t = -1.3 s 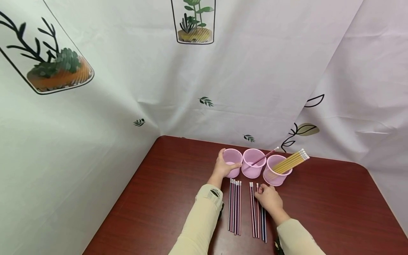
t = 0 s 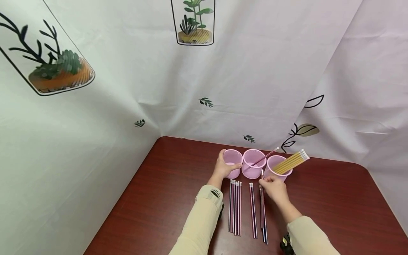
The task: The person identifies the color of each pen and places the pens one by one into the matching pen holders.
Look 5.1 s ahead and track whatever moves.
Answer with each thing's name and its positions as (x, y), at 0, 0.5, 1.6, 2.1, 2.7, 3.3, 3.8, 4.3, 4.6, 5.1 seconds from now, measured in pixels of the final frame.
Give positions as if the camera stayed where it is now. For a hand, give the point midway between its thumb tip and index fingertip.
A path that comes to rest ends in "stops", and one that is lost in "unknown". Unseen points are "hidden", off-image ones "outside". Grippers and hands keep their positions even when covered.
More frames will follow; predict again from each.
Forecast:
red pencil with white eraser: (262, 202) (264, 195) (268, 156) (270, 151) (264, 159) stops
right hand: (261, 185) (264, 173) (280, 144) (287, 139) (277, 151) (275, 155) (274, 156) (252, 190) (250, 200) (253, 201)

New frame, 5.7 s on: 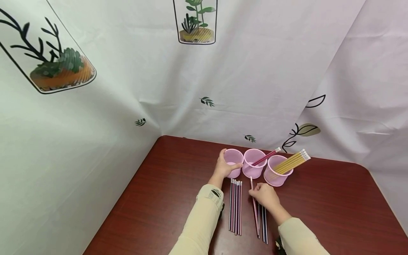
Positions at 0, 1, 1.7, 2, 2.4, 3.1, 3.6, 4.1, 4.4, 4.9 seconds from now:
red pencil with white eraser: (255, 207) (264, 200) (267, 179) (270, 170) (273, 160) (278, 149) (267, 158) stops
right hand: (253, 196) (262, 184) (271, 164) (274, 154) (281, 144) (298, 135) (282, 148) (278, 150) (280, 151) (279, 159)

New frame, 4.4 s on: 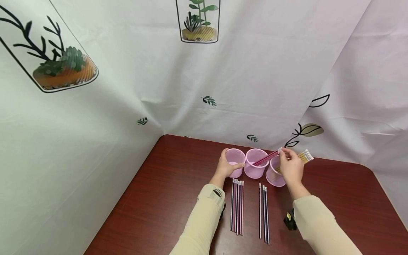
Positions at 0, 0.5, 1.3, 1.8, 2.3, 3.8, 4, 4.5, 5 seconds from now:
red pencil with white eraser: (243, 208) (243, 208) (243, 208) (243, 208) (244, 207) (255, 198) (256, 195) (260, 186) (264, 177)
right hand: (282, 151) (282, 159) (243, 190) (243, 191) (244, 191) (255, 176) (257, 173) (265, 162) (271, 156)

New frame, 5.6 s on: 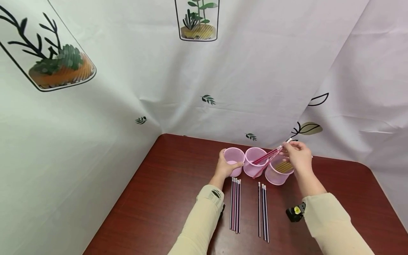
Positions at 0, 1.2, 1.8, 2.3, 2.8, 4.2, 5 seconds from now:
red pencil with white eraser: (233, 204) (233, 204) (233, 204) (233, 204) (233, 204) (241, 207) (242, 200)
left hand: (233, 157) (232, 157) (227, 155) (232, 185) (231, 194) (239, 198) (242, 191)
right hand: (286, 144) (280, 154) (294, 166) (283, 167) stops

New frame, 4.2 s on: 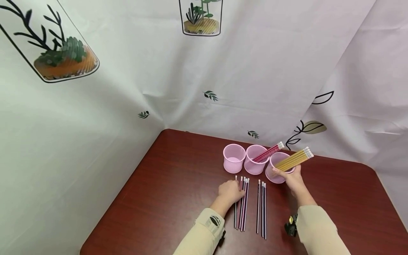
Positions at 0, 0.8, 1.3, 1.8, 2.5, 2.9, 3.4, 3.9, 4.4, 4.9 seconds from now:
red pencil with white eraser: (239, 203) (240, 196) (243, 184) (245, 167) (251, 150) (254, 153) (260, 155) stops
left hand: (238, 195) (241, 188) (243, 178) (245, 155) (250, 149) (254, 152) (259, 155) (258, 157) (251, 168) (246, 186)

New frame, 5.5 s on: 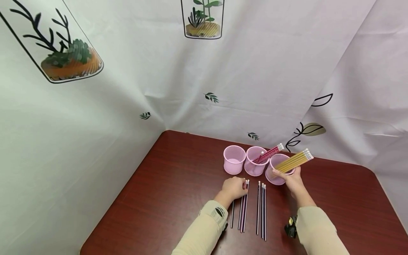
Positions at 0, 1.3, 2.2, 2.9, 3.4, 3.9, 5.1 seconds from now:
red pencil with white eraser: (244, 206) (241, 206) (243, 197) (246, 182) (246, 159) (249, 149) (255, 155)
left hand: (242, 192) (245, 194) (248, 184) (249, 164) (245, 146) (243, 138) (255, 154)

